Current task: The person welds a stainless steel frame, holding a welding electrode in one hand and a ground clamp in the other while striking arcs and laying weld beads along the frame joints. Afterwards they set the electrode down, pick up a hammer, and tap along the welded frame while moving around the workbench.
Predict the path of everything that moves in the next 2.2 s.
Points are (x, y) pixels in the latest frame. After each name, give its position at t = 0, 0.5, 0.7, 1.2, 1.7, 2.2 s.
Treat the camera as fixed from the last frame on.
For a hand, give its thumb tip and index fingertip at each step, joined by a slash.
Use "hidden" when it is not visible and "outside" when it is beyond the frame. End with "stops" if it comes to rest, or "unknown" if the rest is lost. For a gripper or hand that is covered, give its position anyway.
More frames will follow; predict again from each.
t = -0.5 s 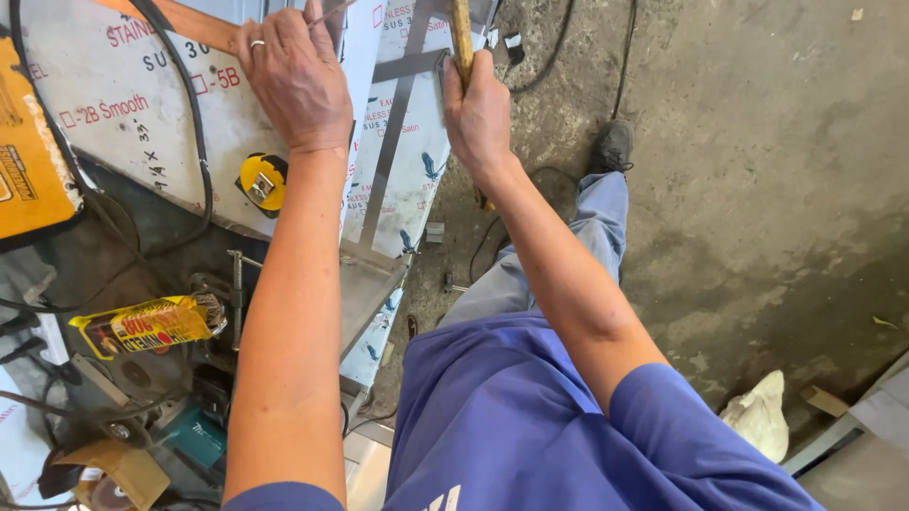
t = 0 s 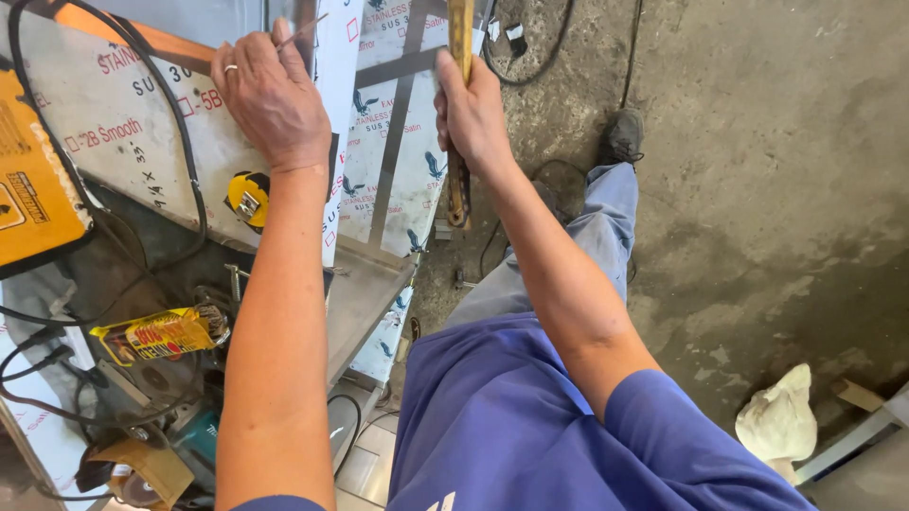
hammer with wooden handle: (460, 85) (441, 75) (445, 58) (446, 55) (463, 56) outside
right hand: (440, 55)/(446, 80) (425, 55)/(430, 82) (424, 33)/(427, 61) (432, 44)/(437, 69) (449, 67)/(457, 81) outside

